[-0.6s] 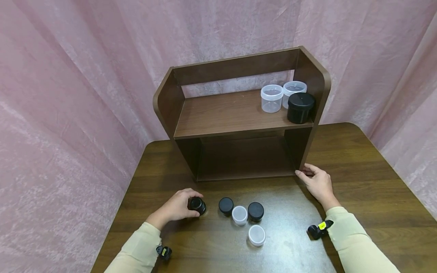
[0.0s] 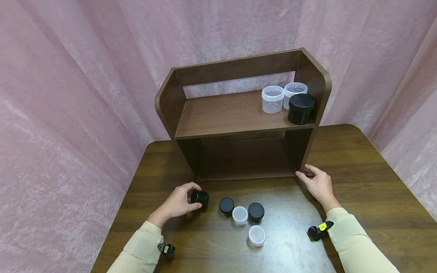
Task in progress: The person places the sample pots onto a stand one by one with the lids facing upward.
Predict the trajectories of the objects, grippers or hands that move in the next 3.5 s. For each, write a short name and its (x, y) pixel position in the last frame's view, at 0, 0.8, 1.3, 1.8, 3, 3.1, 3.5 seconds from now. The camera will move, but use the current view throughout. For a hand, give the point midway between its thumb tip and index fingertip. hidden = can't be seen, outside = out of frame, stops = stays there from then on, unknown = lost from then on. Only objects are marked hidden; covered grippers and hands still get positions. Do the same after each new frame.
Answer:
small black pot: (199, 199) (206, 184) (215, 182) (219, 179) (244, 143) (247, 135) (260, 115)
left hand: (200, 197) (206, 180) (213, 176) (218, 177) (240, 142) (243, 135) (256, 113)

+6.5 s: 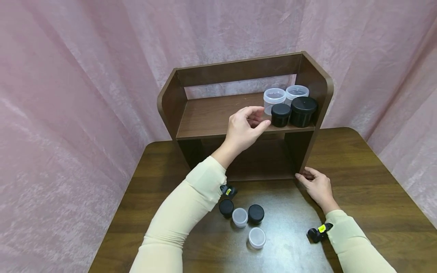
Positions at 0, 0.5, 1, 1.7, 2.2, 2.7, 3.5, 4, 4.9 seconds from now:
small black pot: (226, 209) (226, 209) (226, 209) (226, 209) (226, 209) (226, 208) (226, 208) (226, 203) (227, 188)
left hand: (264, 116) (241, 133) (235, 170) (232, 199) (226, 203) (225, 206) (225, 207) (225, 201) (224, 187)

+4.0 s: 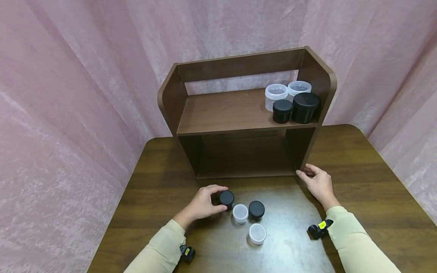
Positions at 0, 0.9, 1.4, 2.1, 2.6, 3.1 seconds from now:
small black pot: (227, 199) (228, 185) (235, 173) (247, 136) (257, 116) (261, 112)
left hand: (225, 198) (225, 183) (232, 172) (244, 137) (253, 114) (257, 109)

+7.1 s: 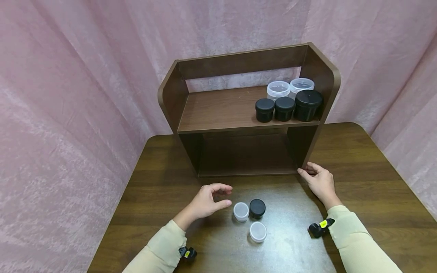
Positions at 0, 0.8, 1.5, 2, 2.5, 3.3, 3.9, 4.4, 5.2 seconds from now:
small translucent pot: (241, 212) (241, 212) (241, 211) (240, 210) (236, 204) (230, 173) (234, 143) (240, 116) (246, 96)
left hand: (230, 196) (235, 208) (238, 210) (237, 209) (233, 203) (225, 173) (230, 142) (235, 114) (242, 92)

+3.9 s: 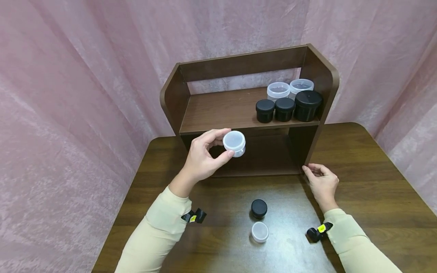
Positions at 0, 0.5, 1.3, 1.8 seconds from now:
small translucent pot: (234, 143) (240, 116) (246, 97) (254, 100)
left hand: (230, 142) (235, 114) (243, 93) (249, 96)

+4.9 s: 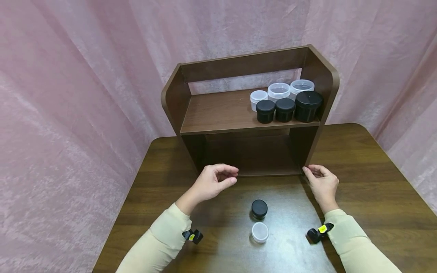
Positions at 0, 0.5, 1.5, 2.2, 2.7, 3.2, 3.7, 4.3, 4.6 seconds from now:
small translucent pot: (260, 232) (260, 232) (260, 232) (259, 232) (254, 229) (247, 219) (240, 201) (235, 184) (233, 175)
left hand: (235, 176) (246, 211) (256, 230) (256, 231) (252, 228) (244, 218) (236, 200) (232, 182) (230, 172)

